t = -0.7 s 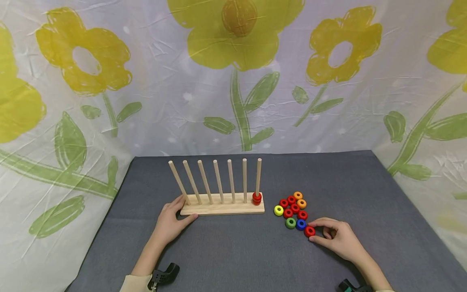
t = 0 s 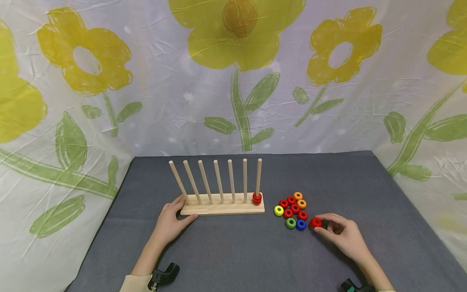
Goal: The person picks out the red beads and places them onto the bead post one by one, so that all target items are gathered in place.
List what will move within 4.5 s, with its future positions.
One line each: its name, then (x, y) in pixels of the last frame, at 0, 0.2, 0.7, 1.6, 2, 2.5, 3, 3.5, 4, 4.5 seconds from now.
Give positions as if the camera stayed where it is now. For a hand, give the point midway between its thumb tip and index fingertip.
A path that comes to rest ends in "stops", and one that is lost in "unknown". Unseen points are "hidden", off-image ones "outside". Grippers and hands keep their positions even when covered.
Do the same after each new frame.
red bead: (316, 223) (318, 220) (317, 215) (307, 201) (301, 196) (289, 190) (284, 180) (280, 175) (276, 169) (273, 163)
right hand: (308, 222) (310, 219) (309, 214) (299, 201) (293, 197) (282, 190) (276, 181) (273, 175) (269, 169) (266, 164)

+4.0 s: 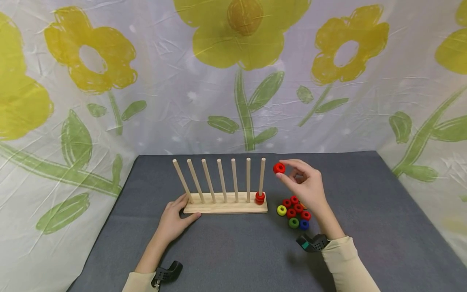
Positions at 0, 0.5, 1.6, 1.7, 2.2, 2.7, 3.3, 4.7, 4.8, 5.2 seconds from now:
red bead: (279, 169) (277, 163) (269, 157) (268, 157) (267, 157) (264, 159) (264, 160) (264, 161) (263, 161) (260, 193)
right hand: (272, 169) (270, 164) (261, 157) (260, 156) (258, 156) (255, 158) stops

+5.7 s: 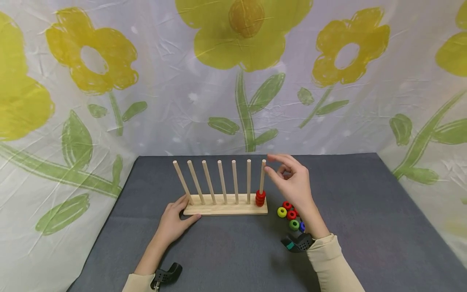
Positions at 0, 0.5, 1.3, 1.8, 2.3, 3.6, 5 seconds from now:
red bead: hidden (306, 217) (306, 217) (306, 217) (306, 217) (306, 216) (304, 204)
right hand: (261, 163) (286, 173) (309, 203) (309, 215) (304, 216) (299, 216) (296, 203)

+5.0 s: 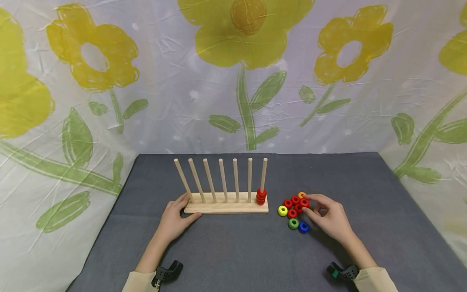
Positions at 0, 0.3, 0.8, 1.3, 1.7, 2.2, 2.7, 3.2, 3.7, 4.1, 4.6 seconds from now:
red bead: (305, 203) (301, 200) (298, 190) (289, 185) (284, 181) (278, 173) (275, 166) (268, 157) (267, 160) stops
right hand: (297, 202) (293, 200) (290, 191) (282, 186) (277, 182) (271, 174) (268, 166) (261, 158) (260, 160) stops

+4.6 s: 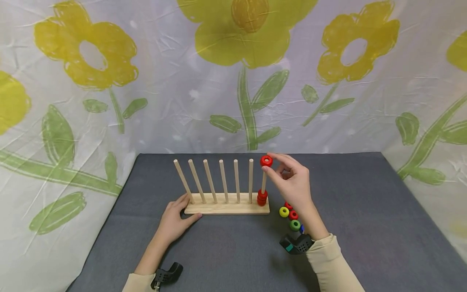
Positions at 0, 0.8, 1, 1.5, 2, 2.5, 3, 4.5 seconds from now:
red bead: (266, 161) (266, 163) (266, 163) (266, 163) (263, 190) stops
right hand: (258, 162) (259, 162) (259, 162) (259, 162) (259, 162) (260, 162) (274, 166) (305, 206)

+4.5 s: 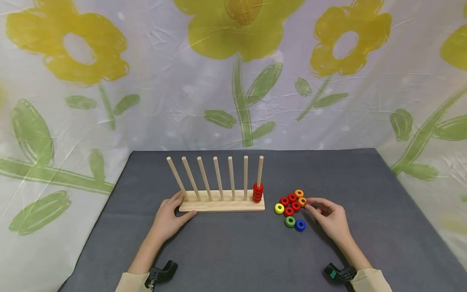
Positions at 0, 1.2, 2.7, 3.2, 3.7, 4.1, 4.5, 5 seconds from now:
right hand: (300, 203) (289, 207) (291, 208) (291, 208) (291, 207) (293, 206) (292, 204) (287, 197)

